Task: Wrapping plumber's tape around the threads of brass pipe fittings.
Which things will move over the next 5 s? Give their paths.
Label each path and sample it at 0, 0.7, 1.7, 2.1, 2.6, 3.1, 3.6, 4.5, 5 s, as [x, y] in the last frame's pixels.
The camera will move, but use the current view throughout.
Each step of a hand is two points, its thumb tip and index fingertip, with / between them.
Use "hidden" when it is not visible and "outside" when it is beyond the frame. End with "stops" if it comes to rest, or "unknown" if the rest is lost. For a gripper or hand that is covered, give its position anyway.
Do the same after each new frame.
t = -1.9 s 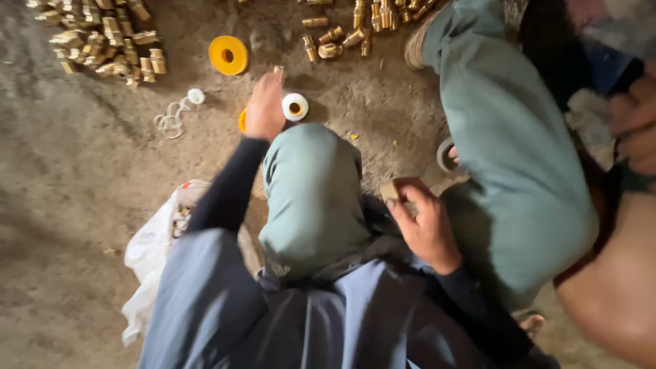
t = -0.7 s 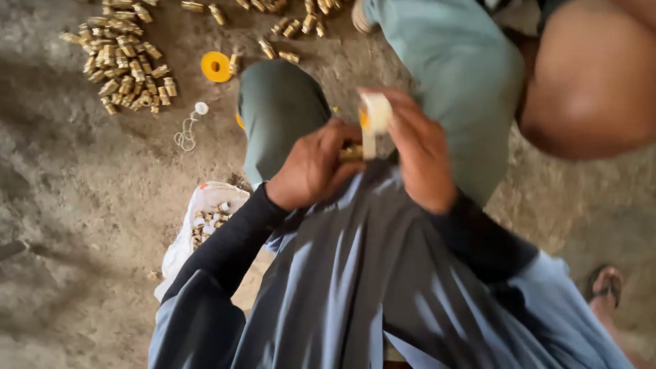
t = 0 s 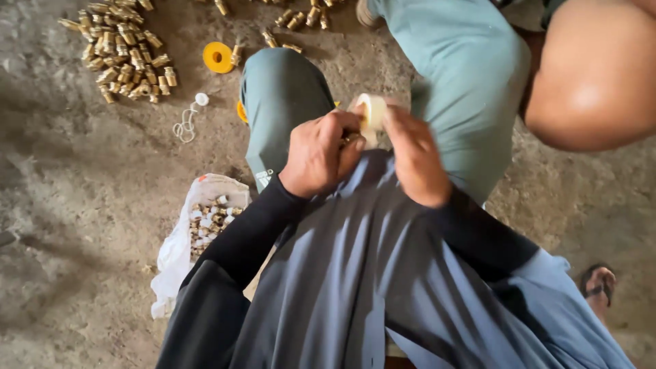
white tape roll with yellow core: [371, 111] [356, 111] [362, 89] [342, 107] [320, 119] [323, 81] [369, 135] [379, 176] [351, 142]
brass pipe fitting: [237, 54] [237, 54] hidden hidden [248, 96] [253, 83] [315, 134] [345, 150] [347, 173]
left hand: [361, 140]/[351, 128] [356, 136]/[342, 125] [237, 190]/[234, 190] [235, 153]/[231, 150] [260, 104]/[254, 103] [269, 100]/[264, 55] [327, 146]/[324, 119] [355, 162]/[342, 141] [357, 173]/[341, 157]
right hand: [392, 136]/[385, 113] [380, 124]/[363, 124] [360, 93]/[362, 93] [345, 110]/[348, 110] [325, 119]/[325, 117] [324, 99]/[323, 89] [369, 151]/[360, 142] [383, 180]/[374, 183] [383, 171]/[371, 153]

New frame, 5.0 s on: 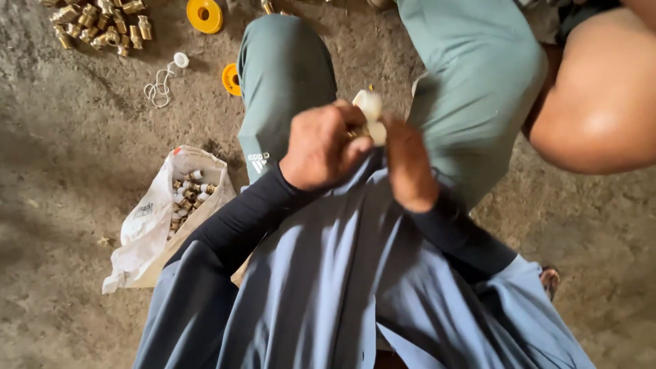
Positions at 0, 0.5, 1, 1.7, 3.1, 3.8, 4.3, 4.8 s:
white tape roll with yellow core: [367, 105] [384, 128] [375, 95] [361, 80] hidden hidden [358, 124] [356, 100]
brass pipe fitting: [367, 132] [351, 102] [364, 121] hidden hidden hidden hidden hidden
brass pipe fitting: [268, 6] [268, 6] [268, 6] [268, 6] [343, 91] [340, 122] [329, 98] [330, 109]
left hand: [372, 136]/[358, 118] [355, 106]/[342, 93] [359, 136]/[368, 100] [216, 193]/[210, 189] [344, 113]/[349, 74] [344, 130]/[335, 113] [333, 101]/[321, 90] [340, 108]/[328, 94]
right hand: [396, 139]/[386, 119] [391, 133]/[371, 133] [378, 112]/[371, 90] [360, 84]/[361, 83] [357, 110]/[351, 98] [363, 136]/[358, 133] [365, 130]/[351, 124] [370, 102]/[353, 97]

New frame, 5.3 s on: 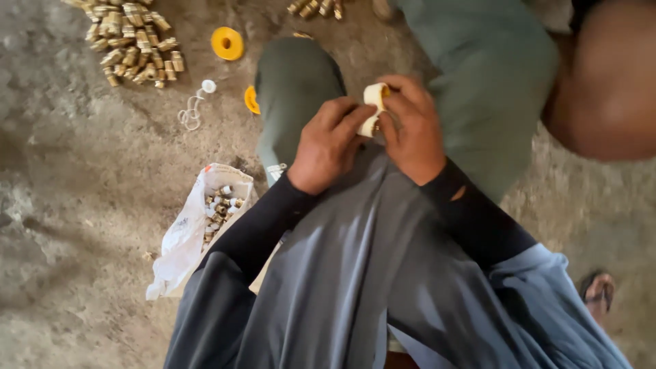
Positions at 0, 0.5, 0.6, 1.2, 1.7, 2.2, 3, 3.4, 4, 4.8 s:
white tape roll with yellow core: [376, 97] [376, 83] [369, 73] [363, 77] [357, 80] [376, 100] [389, 122] [384, 125] [376, 129] [372, 80]
brass pipe fitting: [366, 125] [237, 158] hidden hidden hidden hidden hidden hidden hidden hidden
brass pipe fitting: [302, 36] hidden hidden hidden [222, 48] [360, 146] [396, 169] [380, 164] [374, 172] [367, 226]
left hand: [365, 142]/[370, 107] [245, 168]/[242, 167] [234, 184]/[235, 185] [311, 47]/[308, 41] [255, 76]/[246, 60] [363, 145]/[363, 93] [382, 153]/[372, 137] [373, 146]/[363, 131] [368, 155]/[357, 142] [356, 213]/[362, 187]
right hand: [383, 116]/[377, 99] [377, 88]/[381, 83] [372, 81]/[377, 75] [360, 99]/[364, 87] [360, 81]/[356, 81] [380, 124]/[369, 110] [411, 159]/[398, 141] [392, 156]/[381, 157] [396, 142]/[375, 140] [367, 92]/[368, 90]

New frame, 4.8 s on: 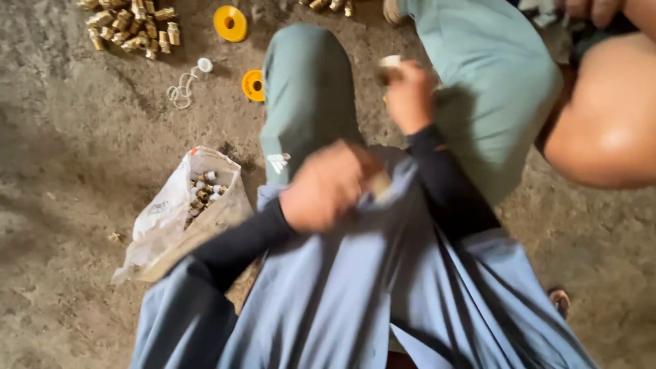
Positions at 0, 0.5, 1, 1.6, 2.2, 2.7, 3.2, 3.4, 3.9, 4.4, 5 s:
white tape roll with yellow core: [390, 66] [384, 60] [345, 73] [357, 42] [400, 118] [365, 96] [378, 133] [378, 124] [379, 100] [389, 73] [348, 61]
brass pipe fitting: hidden hidden hidden outside [369, 97] [369, 124] [357, 88] [359, 108] [374, 119] [364, 166] hidden
left hand: [355, 183]/[367, 158] [211, 178]/[201, 173] [309, 7]/[313, 1] [198, 7]/[225, 12] [363, 116]/[366, 87] [360, 132]/[357, 110] [351, 103]/[344, 90] [356, 116]/[348, 104] [364, 130]/[363, 98] [357, 168]/[371, 140] [184, 201]/[183, 195]
right hand: [382, 76]/[384, 75] [382, 65]/[385, 67] [344, 79]/[350, 71] [360, 55]/[351, 54] [404, 119]/[386, 107] [378, 133]/[366, 121] [380, 141]/[367, 127] [378, 141]/[373, 122] [380, 121]/[377, 101] [390, 87]/[392, 79] [347, 70]/[351, 70]

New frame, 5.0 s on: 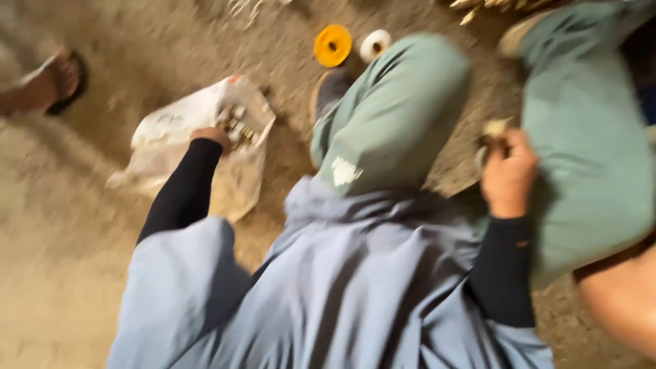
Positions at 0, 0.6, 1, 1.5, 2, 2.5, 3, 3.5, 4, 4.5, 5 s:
white tape roll with yellow core: [496, 129] [471, 130] [489, 116] [498, 201] [482, 238] [505, 194] [475, 221] [513, 198] [527, 146] [530, 110] [468, 98]
brass pipe fitting: hidden hidden outside [622, 306] [623, 346] outside [633, 333] [626, 360] [591, 356] hidden hidden
brass pipe fitting: [497, 2] [497, 2] [497, 2] [497, 2] [497, 2] [497, 2] [497, 2] [497, 2] outside outside outside
left hand: [228, 150]/[227, 140] [451, 17]/[466, 5] outside/[362, 15] [502, 206]/[528, 183] [480, 216]/[492, 198] [482, 222]/[488, 208] [498, 193]/[501, 179] [481, 231]/[513, 213] [462, 241]/[498, 232] [235, 133]/[231, 125] [428, 18]/outside
right hand: [489, 138]/[493, 138] [470, 136]/[478, 128] [498, 126]/[480, 123] [492, 211]/[492, 198] [493, 244]/[480, 226] [498, 234]/[491, 214] [490, 226]/[478, 213] [503, 216]/[515, 205] [528, 160]/[529, 153] [528, 118]/[524, 115] [468, 104]/[473, 99]

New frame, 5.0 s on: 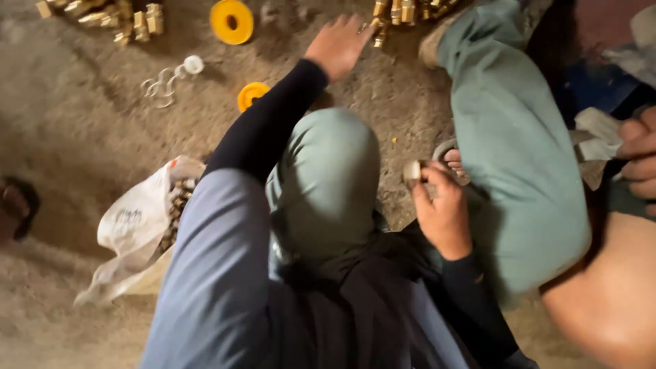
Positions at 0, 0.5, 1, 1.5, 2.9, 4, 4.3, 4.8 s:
white tape roll with yellow core: [412, 172] [423, 159] [507, 223] outside [438, 238] [408, 287] [469, 258] hidden
brass pipe fitting: [369, 26] [323, 70] [288, 158] [232, 302] outside outside outside outside
left hand: [351, 53]/[365, 29] [320, 73]/[314, 58] [206, 136]/[211, 135] [180, 219]/[211, 190] [379, 279]/[393, 244] [404, 290]/[412, 279] [414, 319]/[421, 313] [404, 301]/[389, 292]
right hand: [413, 180]/[417, 172] [423, 165]/[426, 157] [519, 237]/[504, 217] outside [453, 257]/[432, 233] [420, 302]/[406, 282] [465, 296]/[462, 258] [426, 260]/[420, 240]

